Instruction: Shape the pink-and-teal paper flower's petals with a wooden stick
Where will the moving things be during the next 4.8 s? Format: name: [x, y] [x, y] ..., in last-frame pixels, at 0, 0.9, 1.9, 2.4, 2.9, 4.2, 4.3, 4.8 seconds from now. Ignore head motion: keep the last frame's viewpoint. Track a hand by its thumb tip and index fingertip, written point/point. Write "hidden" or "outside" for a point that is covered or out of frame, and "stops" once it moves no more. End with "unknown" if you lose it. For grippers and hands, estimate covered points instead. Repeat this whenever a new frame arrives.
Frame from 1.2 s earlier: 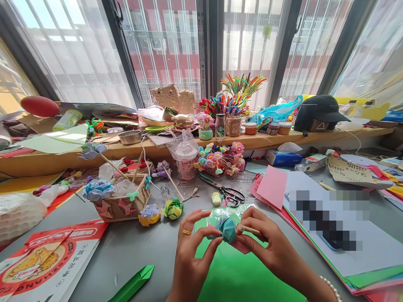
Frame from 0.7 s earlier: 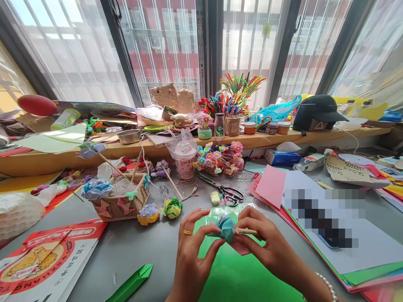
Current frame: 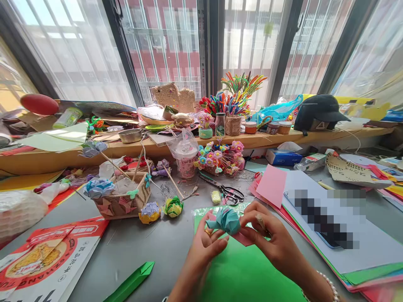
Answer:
pink-and-teal paper flower: [228, 221] [218, 232] [220, 231] [226, 242] [225, 245] [225, 240] [223, 241] [228, 241]
wooden stick: [261, 224] [249, 259] [254, 239] [259, 257] [261, 261] [266, 257] [262, 258] [254, 241]
left hand: [222, 237]/[213, 211] [226, 239]/[207, 212] [215, 245]/[214, 217] [232, 262]/[221, 233] [225, 258]/[226, 233] [229, 251]/[214, 217] [230, 250]/[209, 214] [224, 244]/[212, 212]
right hand: [241, 227]/[238, 232] [235, 241]/[232, 246] [241, 236]/[232, 232] [244, 235]/[235, 231] [243, 239]/[234, 233] [245, 240]/[241, 243] [243, 237]/[240, 243] [239, 231]/[244, 244]

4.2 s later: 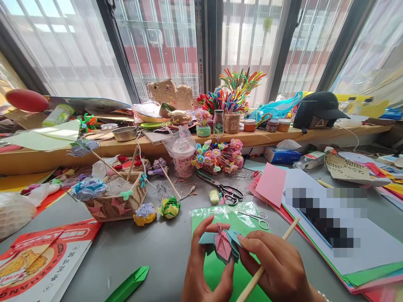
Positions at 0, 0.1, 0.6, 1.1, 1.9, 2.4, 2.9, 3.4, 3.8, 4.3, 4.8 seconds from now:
pink-and-teal paper flower: [224, 244] [222, 245] [227, 244] [226, 245] [227, 245] [226, 247] [221, 246] [225, 248] [227, 252] [226, 243] [228, 244]
wooden stick: [267, 263] [262, 264] [253, 244] [253, 244] [248, 234] [244, 237] [259, 257] [266, 253] [278, 241] [266, 256] [279, 236]
left hand: [227, 255]/[212, 220] [229, 254]/[206, 216] [223, 249]/[210, 213] [227, 246]/[207, 213] [231, 258]/[214, 218] [227, 261]/[213, 219] [218, 249]/[225, 241] [215, 251]/[228, 243] [223, 261]/[227, 250] [213, 265]/[225, 246] [216, 257]/[225, 241]
right hand: [244, 244]/[240, 247] [242, 241]/[239, 248] [238, 233]/[243, 247] [238, 235]/[242, 248] [240, 240]/[233, 243] [243, 244]/[234, 243] [237, 251]/[227, 241] [243, 259]/[228, 248] [246, 265]/[229, 254] [242, 254]/[228, 242] [246, 260]/[230, 249]

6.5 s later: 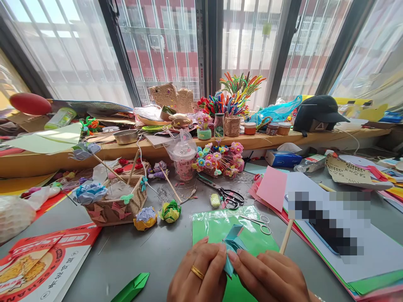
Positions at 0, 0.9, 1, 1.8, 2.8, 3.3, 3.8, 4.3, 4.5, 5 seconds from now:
pink-and-teal paper flower: [230, 250] [231, 254] [230, 254] [231, 251] [230, 250] [235, 254] [235, 254] [234, 258] [233, 259] [230, 256]
wooden stick: [284, 243] [280, 247] [280, 245] [277, 271] [271, 262] [279, 256] [279, 257] [283, 257] [281, 256] [279, 276]
left hand: [217, 259]/[229, 253] [219, 267]/[226, 249] [217, 266]/[227, 249] [230, 267]/[229, 237] [212, 253]/[225, 238] [221, 276]/[232, 246] [218, 263]/[230, 246] [214, 266]/[228, 249] [220, 262]/[227, 243] [222, 255]/[229, 238]
right hand: [246, 265]/[232, 261] [243, 269]/[235, 260] [242, 270]/[235, 260] [252, 251]/[244, 248] [251, 251]/[237, 240] [262, 261]/[238, 245] [255, 257]/[242, 245] [252, 263]/[240, 251] [252, 257]/[243, 252] [250, 249]/[238, 237]

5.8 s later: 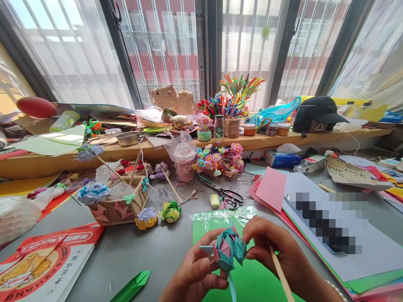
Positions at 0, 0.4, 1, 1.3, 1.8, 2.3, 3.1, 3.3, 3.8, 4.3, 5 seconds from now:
pink-and-teal paper flower: [229, 249] [225, 246] [226, 242] [225, 243] [222, 245] [221, 236] [220, 240] [221, 240] [223, 240] [224, 234] [224, 236]
wooden stick: [280, 270] [275, 269] [270, 277] [268, 278] [266, 281] [257, 232] [247, 249] [245, 249] [247, 245] [252, 241] [254, 243]
left hand: [212, 264]/[228, 232] [220, 262]/[224, 227] [225, 253]/[225, 223] [224, 253]/[223, 226] [225, 255]/[224, 233] [219, 235]/[218, 232] [216, 241]/[216, 228] [221, 244]/[217, 226] [223, 240]/[219, 235] [196, 238]/[197, 220] [219, 249]/[225, 249]
right hand: [247, 253]/[245, 245] [243, 252]/[244, 254] [238, 256]/[239, 260] [236, 253]/[239, 258] [235, 258]/[236, 263] [258, 241]/[243, 245] [236, 252]/[235, 249] [236, 252]/[230, 251] [236, 247]/[238, 256] [236, 240]/[235, 253] [233, 242]/[232, 254]

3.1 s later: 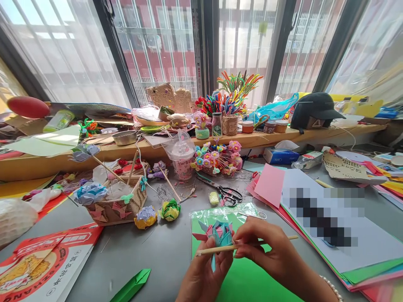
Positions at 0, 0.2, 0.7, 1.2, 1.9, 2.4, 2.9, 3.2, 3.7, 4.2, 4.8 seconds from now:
wooden stick: [246, 245] [244, 245] [246, 241] [250, 237] [252, 239] [252, 240] [252, 241] [252, 242] [251, 242] [244, 239] [243, 239]
left hand: [216, 238]/[215, 225] [220, 240]/[216, 223] [222, 236]/[218, 232] [195, 235]/[196, 218] [218, 246]/[224, 245] [217, 245]/[226, 242] [214, 256]/[230, 245] [218, 259]/[232, 246] [209, 253]/[206, 230] [200, 230]/[212, 224] [222, 245]/[220, 245]
right hand: [235, 248]/[234, 245] [235, 248]/[229, 247] [235, 243]/[237, 252] [235, 236]/[234, 249] [232, 239]/[232, 250] [229, 243]/[226, 245] [229, 241]/[231, 250] [229, 244]/[230, 252] [234, 240]/[234, 251] [239, 237]/[240, 247] [238, 239]/[234, 243]

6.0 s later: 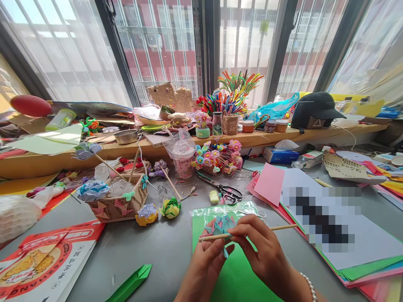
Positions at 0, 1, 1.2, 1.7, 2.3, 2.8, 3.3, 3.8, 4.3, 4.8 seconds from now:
pink-and-teal paper flower: [220, 229] [223, 236] [223, 237] [221, 248] [219, 244] [219, 244] [219, 258] [220, 256] [220, 248] [219, 239]
wooden stick: [247, 232] [261, 271] [264, 272] [270, 275] [263, 274] [263, 275] [274, 282] [271, 283] [267, 277] [261, 266]
left hand: [222, 236]/[221, 232] [223, 250]/[217, 216] [224, 253]/[216, 215] [214, 267]/[213, 222] [215, 263]/[210, 225] [217, 264]/[211, 229] [227, 281]/[209, 239] [225, 288]/[214, 237] [226, 274]/[213, 222] [220, 262]/[213, 223]
right hand: [238, 234]/[229, 235] [242, 241]/[238, 246] [245, 243]/[238, 248] [246, 254]/[240, 254] [239, 252]/[235, 256] [237, 251]/[234, 254] [240, 258]/[239, 262] [240, 260]/[236, 263] [238, 251]/[238, 256] [233, 244]/[234, 251]

